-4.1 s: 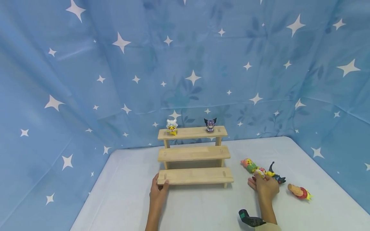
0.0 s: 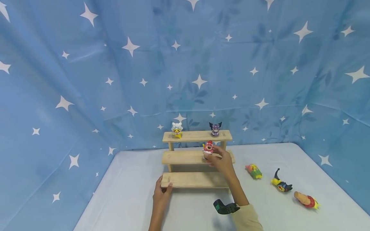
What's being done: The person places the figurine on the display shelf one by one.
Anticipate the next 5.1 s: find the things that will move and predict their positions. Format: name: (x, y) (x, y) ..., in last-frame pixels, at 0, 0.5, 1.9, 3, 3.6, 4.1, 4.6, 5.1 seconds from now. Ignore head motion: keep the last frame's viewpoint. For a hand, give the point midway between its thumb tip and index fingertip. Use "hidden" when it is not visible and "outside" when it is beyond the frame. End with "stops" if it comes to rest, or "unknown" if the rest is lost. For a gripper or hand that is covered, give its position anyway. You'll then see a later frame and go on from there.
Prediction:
red and white bear figurine: (208, 149) (192, 149) (179, 149) stops
right hand: (210, 150) (193, 151) (181, 150) stops

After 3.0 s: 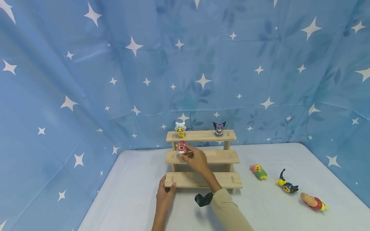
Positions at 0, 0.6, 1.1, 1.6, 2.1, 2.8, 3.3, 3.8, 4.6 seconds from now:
red and tan ice cream cone figurine: (313, 202) (313, 202) (313, 202) (313, 202) (313, 202) (313, 202) (313, 202) (313, 202) (321, 201)
right hand: (185, 150) (185, 150) (184, 150) (185, 150) (185, 151) (200, 163) (227, 173) (275, 181) (295, 185)

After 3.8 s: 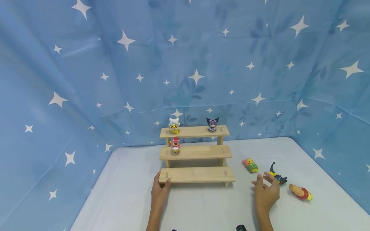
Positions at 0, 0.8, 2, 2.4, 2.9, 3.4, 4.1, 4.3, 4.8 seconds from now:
black-hooded yellow Pikachu figurine: (277, 178) (277, 178) (278, 179) (279, 178) (279, 175) (276, 179) (275, 175) (275, 173) (269, 166)
red and tan ice cream cone figurine: (300, 192) (308, 191) (305, 189) stops
right hand: (266, 174) (285, 177) (284, 178) (285, 176) (284, 171) (289, 175) (285, 174) (284, 171) (274, 165)

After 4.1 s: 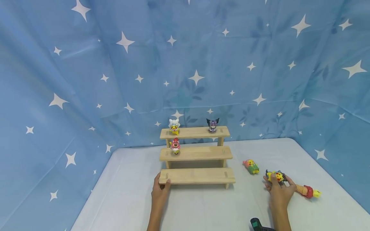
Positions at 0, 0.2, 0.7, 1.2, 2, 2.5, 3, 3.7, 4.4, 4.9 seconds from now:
black-hooded yellow Pikachu figurine: (276, 176) (276, 175) (270, 167) (251, 157) (225, 147) (217, 146) stops
right hand: (286, 175) (285, 173) (275, 166) (254, 158) (229, 149) (220, 148) (217, 149) stops

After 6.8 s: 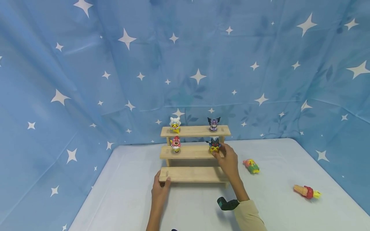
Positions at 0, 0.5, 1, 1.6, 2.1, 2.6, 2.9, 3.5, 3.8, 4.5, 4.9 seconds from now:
pink-hooded green and yellow figurine: (251, 166) (251, 166) (251, 166) (251, 166) (251, 165) (250, 165) (251, 166) (256, 165) (258, 165) (260, 165) (255, 165)
right hand: (219, 149) (221, 149) (243, 156) (267, 170) (261, 164) (258, 164) (260, 165) (263, 165) (263, 166) (262, 165) (260, 165)

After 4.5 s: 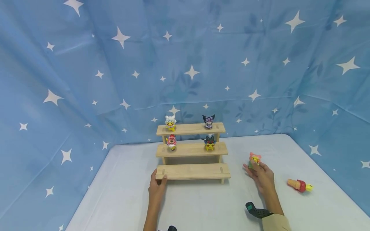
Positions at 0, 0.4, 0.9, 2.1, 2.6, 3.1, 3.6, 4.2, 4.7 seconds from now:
pink-hooded green and yellow figurine: (254, 160) (249, 160) (243, 164) (199, 167) (184, 165) (176, 166) (173, 167) stops
right hand: (257, 160) (254, 161) (246, 165) (202, 168) (186, 167) (178, 167) (175, 168) stops

